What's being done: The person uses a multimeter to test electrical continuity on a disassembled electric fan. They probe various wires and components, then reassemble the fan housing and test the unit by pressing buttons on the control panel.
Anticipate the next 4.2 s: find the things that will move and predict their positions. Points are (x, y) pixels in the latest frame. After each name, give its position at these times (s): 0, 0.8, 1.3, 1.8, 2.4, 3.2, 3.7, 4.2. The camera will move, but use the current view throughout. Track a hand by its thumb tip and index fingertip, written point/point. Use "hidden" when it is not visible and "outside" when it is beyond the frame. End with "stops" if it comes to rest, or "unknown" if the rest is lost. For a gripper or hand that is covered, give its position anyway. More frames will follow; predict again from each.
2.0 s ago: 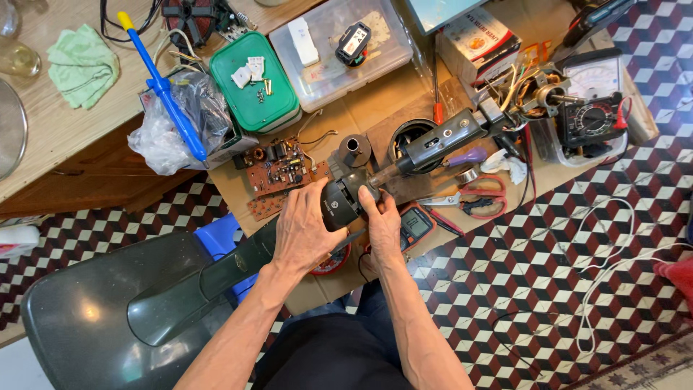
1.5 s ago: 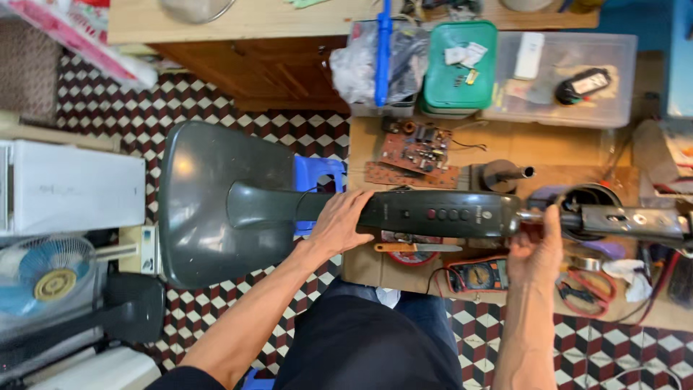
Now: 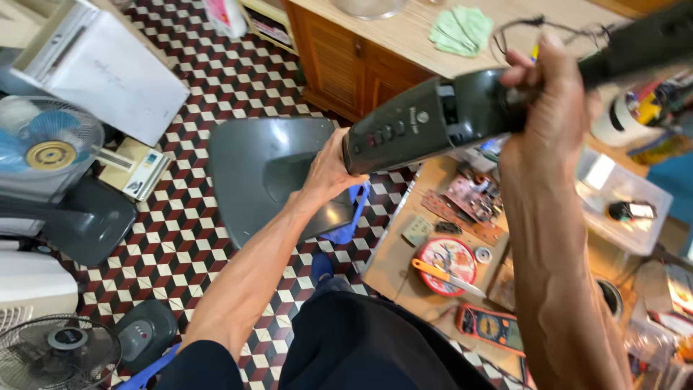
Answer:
dark green pedestal fan stand: (390, 135) (266, 131) (266, 131) (266, 129) (261, 127) (260, 122) (256, 120) (255, 112)
left hand: (366, 178)/(355, 132) (308, 164)/(285, 143) (278, 148)/(235, 112) (274, 157)/(236, 125) (279, 158)/(238, 132) (276, 159)/(238, 123) stops
right hand: (549, 47)/(544, 69) (192, 22)/(217, 48) (216, 78)/(228, 37) (222, 84)/(237, 42) (231, 86)/(245, 48) (228, 75)/(244, 48) (228, 76)/(242, 53) (229, 75)/(247, 53)

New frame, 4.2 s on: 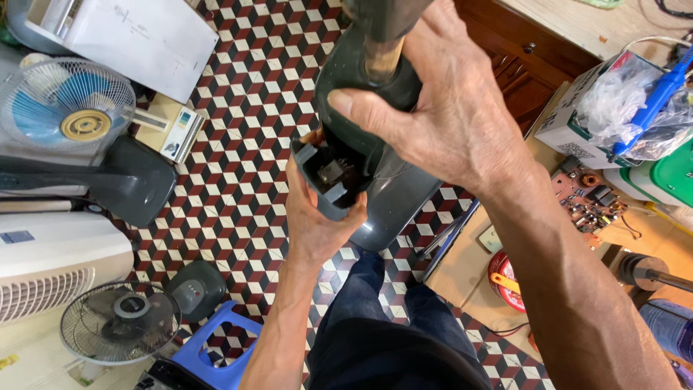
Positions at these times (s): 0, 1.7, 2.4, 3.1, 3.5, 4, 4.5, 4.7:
dark green pedestal fan stand: (360, 146) (381, 103) (328, 113) (380, 81) (363, 145) (338, 151) (337, 143) (338, 138)
black headlamp with orange rim and white label: outside outside outside (639, 227) (525, 237) (399, 258) (395, 243) (390, 244)
left hand: (368, 200)/(318, 137) (322, 135)/(310, 122) (313, 172)/(293, 149) (450, 164)/(392, 93) (365, 200)/(305, 148) (345, 201)/(288, 156) (340, 194)/(281, 151) (344, 196)/(282, 149)
right hand: (343, 110)/(371, 63) (642, 354)/(640, 345) outside/(687, 291) outside (534, 273)/(562, 226) (389, 277)/(405, 226) (373, 260)/(396, 211) (364, 259)/(386, 214)

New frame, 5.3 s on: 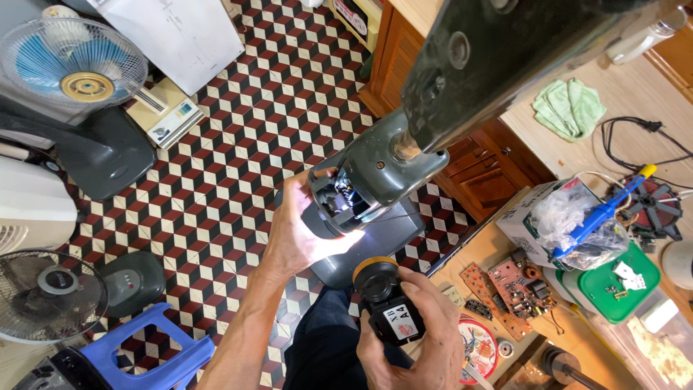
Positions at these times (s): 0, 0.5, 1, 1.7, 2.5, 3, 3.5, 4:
dark green pedestal fan stand: (374, 182) (386, 180) (385, 179) (381, 178) (377, 182) (380, 189) (386, 190) (384, 203)
black headlamp with orange rim and white label: (388, 303) (416, 303) (429, 299) (443, 304) (433, 315) (448, 311) (443, 314) (461, 310)
left hand: (362, 237)/(324, 172) (371, 233)/(334, 171) (372, 228)/(339, 170) (366, 229)/(333, 170) (364, 237)/(331, 177) (363, 241)/(332, 179) (366, 241)/(331, 175) (379, 261)/(335, 168)
right hand: (368, 311)/(412, 283) (384, 314)/(436, 284) (392, 314)/(440, 281) (399, 322)/(458, 287) (391, 334)/(443, 296) (400, 327)/(467, 295) (401, 324)/(472, 291) (431, 321)/(507, 290)

